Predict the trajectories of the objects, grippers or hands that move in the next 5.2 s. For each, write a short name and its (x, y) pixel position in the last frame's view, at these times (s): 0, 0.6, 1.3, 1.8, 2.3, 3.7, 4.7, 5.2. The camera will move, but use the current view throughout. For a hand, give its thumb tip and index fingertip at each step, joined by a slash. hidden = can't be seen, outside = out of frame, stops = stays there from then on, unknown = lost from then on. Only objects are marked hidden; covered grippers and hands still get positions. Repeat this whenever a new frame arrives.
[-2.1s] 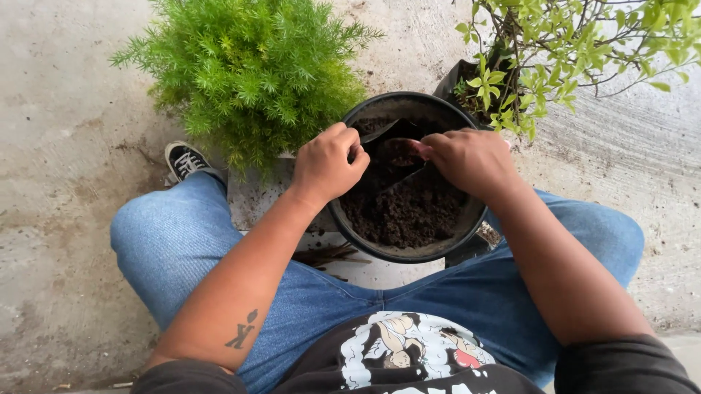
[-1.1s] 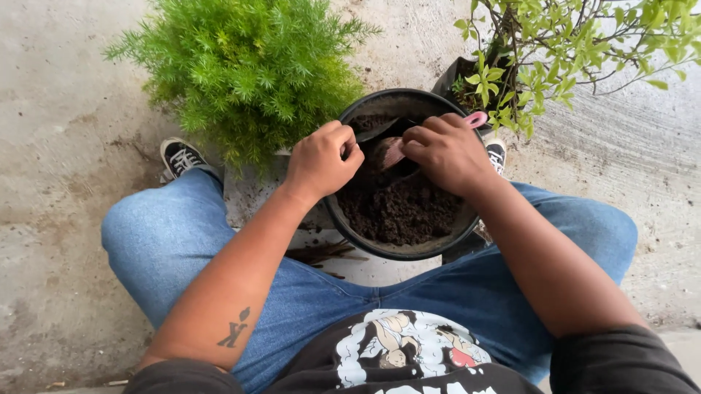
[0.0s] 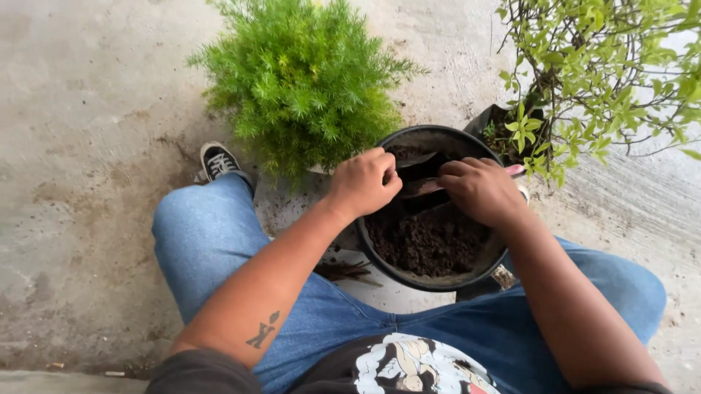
small pink plastic trowel: (446, 183) (528, 199) (482, 212) (480, 198) (474, 182) (496, 207) (476, 184) (469, 220)
left hand: (394, 178)/(382, 180) (394, 172)/(379, 181) (396, 178)/(379, 178) (401, 184)/(382, 175) (386, 176)/(383, 179) (402, 172)/(391, 172) (409, 189)/(402, 183) (412, 191)/(404, 186)
right hand: (445, 186)/(443, 185) (526, 196)/(533, 208) (485, 213)/(486, 209) (484, 200)/(484, 194) (481, 177)/(484, 180) (500, 200)/(500, 199) (483, 185)/(483, 185) (469, 216)/(465, 215)

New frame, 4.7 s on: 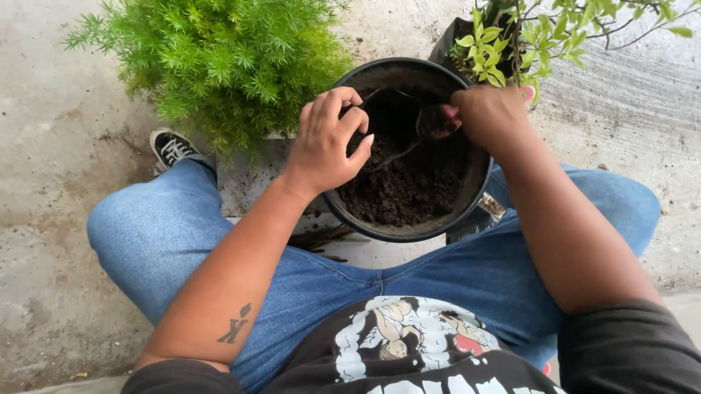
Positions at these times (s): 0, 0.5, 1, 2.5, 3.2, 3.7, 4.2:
small pink plastic trowel: (452, 115) (451, 157) (460, 154) (444, 150) (423, 121) (448, 121) (413, 117)
left hand: (370, 137)/(359, 131) (373, 138)/(362, 135) (372, 133)/(362, 132) (355, 125)/(366, 109) (354, 118)/(340, 135) (360, 122)/(342, 124) (353, 130)/(344, 136)
right hand: (460, 115)/(460, 115) (450, 153)/(447, 152) (463, 146)/(451, 143) (451, 151)/(446, 150) (434, 127)/(430, 122) (476, 131)/(466, 117) (433, 123)/(427, 120)

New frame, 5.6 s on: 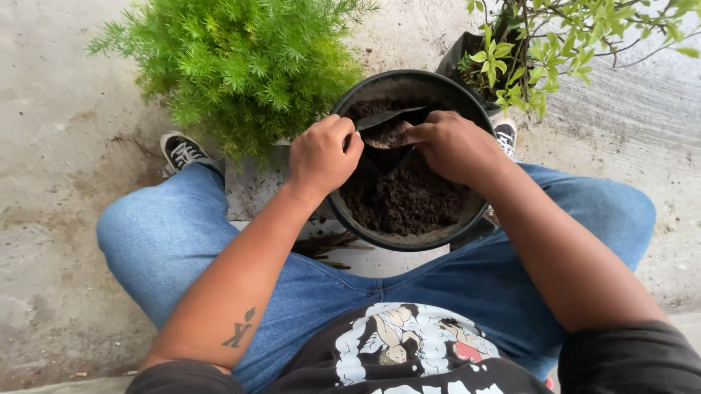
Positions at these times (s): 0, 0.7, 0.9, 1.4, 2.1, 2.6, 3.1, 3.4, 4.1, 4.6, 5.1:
small pink plastic trowel: (411, 134) (496, 117) (488, 143) (449, 138) (428, 177) (426, 149) (432, 157) (380, 189) (470, 140) (474, 177) (460, 188)
black plastic grow bag: (389, 140) (392, 140) (402, 133) (387, 127) (394, 130) stops
left hand: (356, 139)/(347, 141) (358, 131)/(351, 124) (383, 156)/(378, 150) (386, 178)/(379, 182) (382, 169)/(376, 169) (353, 182)/(361, 172) (358, 179)/(358, 176) (361, 176)/(356, 174) (367, 168)/(368, 169) (363, 170)/(367, 168) (359, 174)/(359, 169)
right hand: (425, 147)/(411, 140) (529, 132)/(523, 114) (514, 150)/(512, 142) (446, 137)/(462, 135) (427, 174)/(439, 167) (433, 146)/(445, 140) (428, 153)/(448, 148) (398, 182)/(400, 186) (491, 146)/(485, 142) (492, 176)/(501, 180) (471, 191)/(478, 189)

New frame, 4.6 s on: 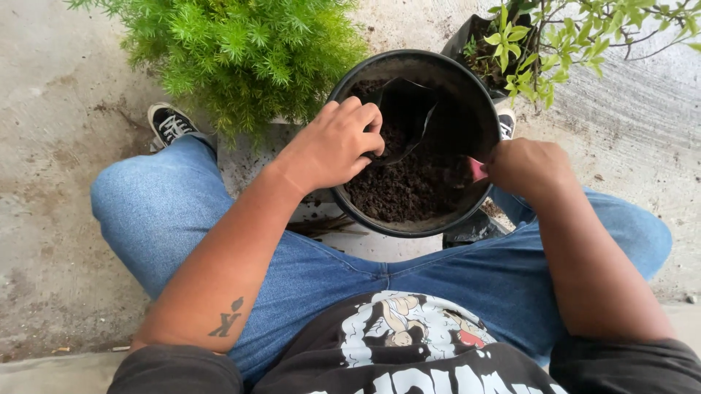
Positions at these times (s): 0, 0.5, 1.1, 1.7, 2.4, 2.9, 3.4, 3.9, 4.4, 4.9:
small pink plastic trowel: (476, 170) (462, 180) (488, 177) (463, 184) (473, 182) (472, 182) (470, 174) (468, 160) (423, 178) (461, 181)
left hand: (367, 156)/(371, 154) (363, 160)/(363, 154) (365, 146)/(369, 154) (371, 150)/(366, 151) (355, 146)/(354, 150) (366, 159)/(368, 152) (368, 160)/(369, 151) (366, 162)/(368, 150) (371, 150)/(364, 150) (370, 149)/(361, 151)
right hand: (495, 169)/(503, 173) (473, 183)/(479, 182) (514, 176)/(522, 187) (470, 190)/(484, 190) (478, 188)/(484, 186) (478, 186)/(484, 185) (480, 186)/(489, 183) (497, 178)/(491, 169) (454, 192)/(436, 179) (497, 200)/(473, 180)

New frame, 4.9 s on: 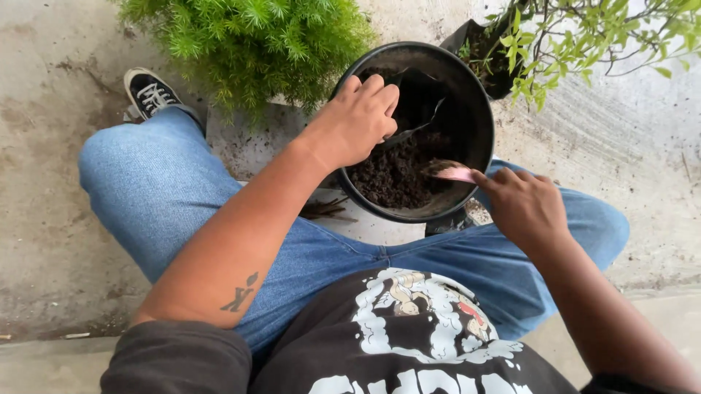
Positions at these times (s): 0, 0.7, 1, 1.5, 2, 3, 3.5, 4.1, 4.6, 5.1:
small pink plastic trowel: (460, 174) (422, 182) (449, 163) (441, 181) (444, 172) (467, 162) (470, 119) (457, 165) (387, 179) (406, 179)
left hand: (381, 134)/(374, 135) (380, 119)/(375, 125) (378, 120)/(378, 128) (370, 119)/(373, 125) (369, 114)/(368, 116) (381, 115)/(372, 111) (398, 107)/(361, 100) (372, 102)/(362, 109) (387, 103)/(360, 110) (379, 129)/(361, 118)
right hand: (492, 194)/(472, 174) (452, 189)/(435, 185) (479, 175)/(464, 164) (468, 189)/(463, 184) (458, 187)/(459, 185) (466, 161)/(490, 174) (485, 129)/(483, 120) (485, 179)/(481, 182) (404, 191)/(391, 170) (366, 172)/(365, 174)

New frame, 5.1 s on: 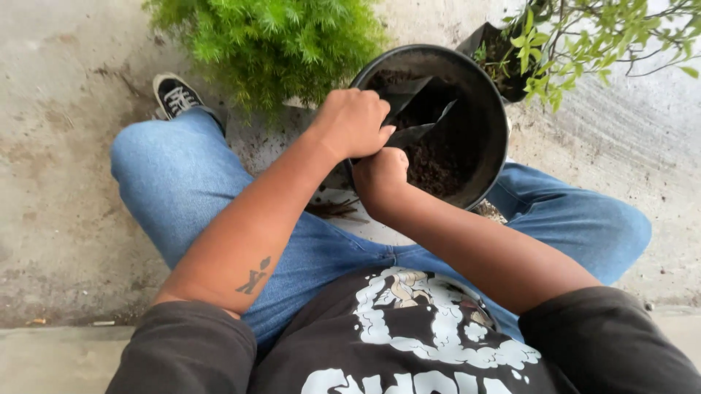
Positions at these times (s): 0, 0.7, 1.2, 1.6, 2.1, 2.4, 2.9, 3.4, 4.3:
small pink plastic trowel: (416, 178) (438, 179) (464, 184) (445, 190) (423, 197) (426, 195) (448, 186) (485, 187) (445, 177)
left hand: (389, 129)/(372, 119) (384, 111)/(374, 110) (382, 107)/(371, 112) (380, 104)/(372, 109) stops
right hand: (377, 173)/(377, 174) (459, 190)/(455, 194) (490, 190)/(481, 169) (428, 206)/(434, 215) (435, 199)/(449, 209) (436, 197)/(447, 209) (461, 194)/(466, 204) (496, 202)/(507, 195) (458, 189)/(455, 182)

